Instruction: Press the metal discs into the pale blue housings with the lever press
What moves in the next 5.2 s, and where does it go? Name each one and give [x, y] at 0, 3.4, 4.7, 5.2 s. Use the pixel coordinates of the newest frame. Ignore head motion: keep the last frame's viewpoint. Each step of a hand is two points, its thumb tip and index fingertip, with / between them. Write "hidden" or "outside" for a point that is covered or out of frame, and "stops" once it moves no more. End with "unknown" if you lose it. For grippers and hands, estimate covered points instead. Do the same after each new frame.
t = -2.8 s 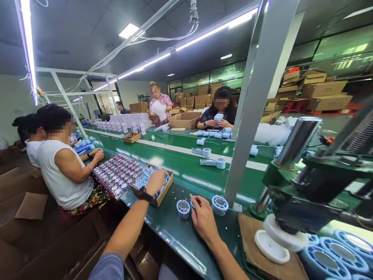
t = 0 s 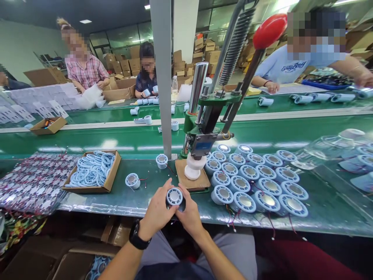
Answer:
pale blue housing with metal disc: [174, 199] [184, 174] [166, 174] [166, 174]
pale blue housing with metal disc: [133, 181] [133, 181] [142, 193] [151, 194]
left hand: [174, 205]/[172, 179] [194, 180]/[183, 167] [108, 163]/[104, 162] [114, 162]/[118, 158]

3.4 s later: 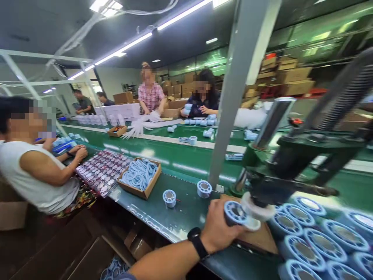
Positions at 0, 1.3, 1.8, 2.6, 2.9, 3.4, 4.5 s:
pale blue housing with metal disc: [235, 214] [209, 204] stops
pale blue housing with metal disc: [170, 198] [177, 213] [186, 219] [202, 230] [203, 231] [196, 228] [200, 228]
pale blue plastic ring: hidden hidden [163, 166] [184, 223] [185, 219] [196, 225] hidden
left hand: [252, 230]/[236, 205] [153, 170]/[150, 168] [160, 171]/[163, 168] [184, 231]/[189, 219] [185, 232]/[186, 203] [193, 234]/[187, 200] [202, 233]/[198, 216]

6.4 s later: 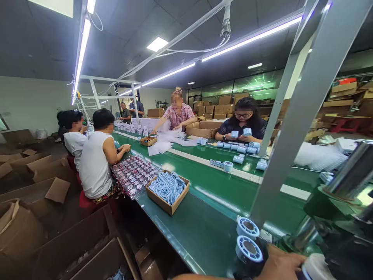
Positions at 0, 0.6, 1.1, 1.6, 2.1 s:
pale blue housing with metal disc: [249, 251] [249, 251] [249, 251] [240, 239] [240, 243]
pale blue housing with metal disc: hidden [259, 271] [206, 228] [225, 227] [224, 232]

